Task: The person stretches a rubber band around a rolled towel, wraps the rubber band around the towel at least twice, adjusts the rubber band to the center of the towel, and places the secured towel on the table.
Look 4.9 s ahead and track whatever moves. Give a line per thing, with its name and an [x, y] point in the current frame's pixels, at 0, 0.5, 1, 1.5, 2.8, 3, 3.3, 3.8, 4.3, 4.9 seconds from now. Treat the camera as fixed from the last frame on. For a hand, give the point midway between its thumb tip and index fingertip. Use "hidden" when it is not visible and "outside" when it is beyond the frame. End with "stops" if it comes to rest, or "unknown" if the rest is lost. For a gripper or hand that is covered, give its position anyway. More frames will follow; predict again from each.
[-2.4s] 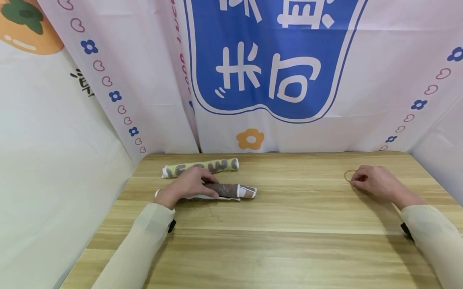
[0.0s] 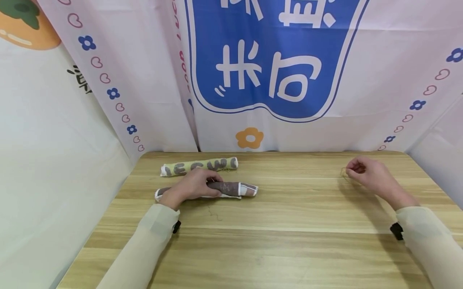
brown rolled towel with white trim: [207, 190] [210, 190] [213, 189] [220, 189] [233, 190] [237, 189] [243, 189] stops
thin yellow rubber band: [347, 173] [339, 173] [323, 174] [307, 175] [288, 173] [289, 174] [290, 174] [283, 174] [278, 175] [277, 178]
left hand: [216, 189] [219, 187] [224, 185] [231, 186] [245, 185] [250, 185] [257, 185] [261, 186] stops
right hand: [340, 170] [331, 170] [318, 169] [305, 169] [284, 167] [283, 167] [283, 168] [281, 168] [275, 174] [275, 176]

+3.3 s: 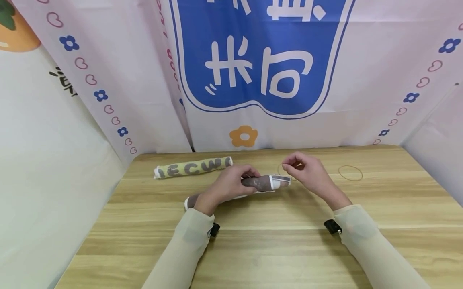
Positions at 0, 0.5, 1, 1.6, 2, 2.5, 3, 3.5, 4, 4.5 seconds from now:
thin yellow rubber band: [285, 172] [278, 172] [272, 174] [271, 177] [275, 175] [275, 177] [274, 171] [268, 178] [268, 182] [269, 179]
left hand: [252, 184] [256, 185] [257, 180] [257, 184] [253, 182] [251, 180] [244, 173] [253, 185] stops
right hand: [277, 166] [276, 166] [270, 172] [269, 174] [273, 173] [277, 177] [280, 171] [268, 173] [265, 182] [272, 181]

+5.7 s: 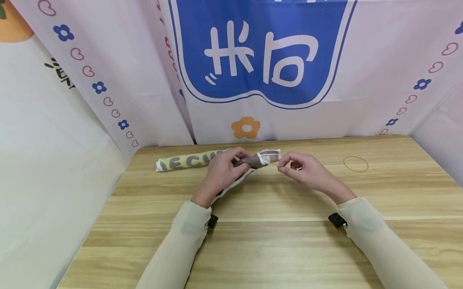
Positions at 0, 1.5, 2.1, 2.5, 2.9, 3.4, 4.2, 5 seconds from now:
thin yellow rubber band: [270, 164] [263, 160] [261, 156] [262, 158] [264, 157] [266, 162] [264, 167] [274, 155]
left hand: [243, 161] [245, 151] [249, 147] [247, 151] [244, 149] stops
right hand: [273, 170] [261, 174] [258, 167] [259, 171] [266, 169] [268, 173] [264, 185] [274, 154]

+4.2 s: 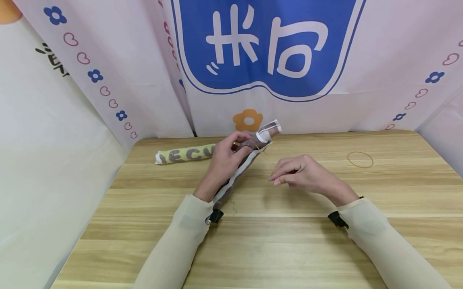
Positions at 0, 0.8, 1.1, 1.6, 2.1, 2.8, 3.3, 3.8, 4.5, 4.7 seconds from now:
thin yellow rubber band: [266, 162] [278, 149] [279, 146] [277, 152] [278, 158] [281, 161] [282, 161] [280, 170] [275, 172] [275, 172]
left hand: [245, 143] [244, 143] [243, 142] [248, 141] [252, 148] [249, 154] [251, 158] [255, 165] [260, 169] [263, 170]
right hand: [266, 180] [278, 149] [278, 140] [273, 144] [270, 151] [271, 147] [273, 147] [264, 162] [261, 167] [261, 169]

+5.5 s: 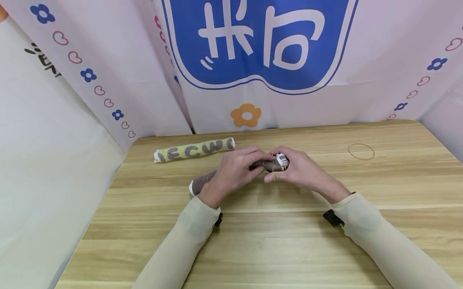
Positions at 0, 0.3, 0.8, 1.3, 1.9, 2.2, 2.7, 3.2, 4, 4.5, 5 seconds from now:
thin yellow rubber band: [274, 169] [274, 170] [279, 165] [278, 160] [271, 153] [269, 153] [268, 153] [264, 152] [252, 145] [253, 141] [253, 141]
left hand: [262, 162] [263, 163] [260, 160] [257, 156] [252, 149] [252, 147] [252, 147] [249, 145] [241, 138] [239, 135] [239, 135]
right hand: [259, 169] [259, 169] [262, 166] [265, 162] [264, 161] [263, 163] [263, 163] [261, 162] [255, 166] stops

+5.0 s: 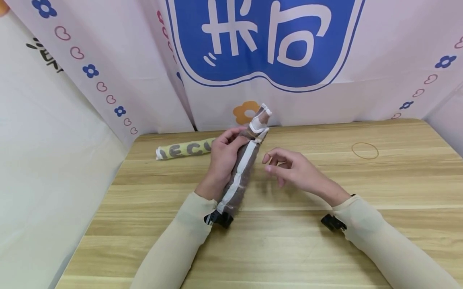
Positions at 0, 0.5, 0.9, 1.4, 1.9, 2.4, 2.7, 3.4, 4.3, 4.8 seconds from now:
brown rolled towel with white trim: [241, 169] [242, 170] [246, 173] [249, 174] [246, 172] [246, 170] stops
thin yellow rubber band: [256, 139] [258, 142] [267, 152] [269, 156] [267, 152] [273, 150] [280, 148] [282, 145] [280, 143] [262, 138]
left hand: [242, 133] [245, 136] [252, 142] [258, 145] [254, 143] [252, 142] [250, 139] [250, 139] [248, 138] [246, 139]
right hand: [258, 166] [265, 160] [265, 163] [263, 169] [261, 164] [265, 150] [271, 142] [277, 136] [276, 133] [273, 133]

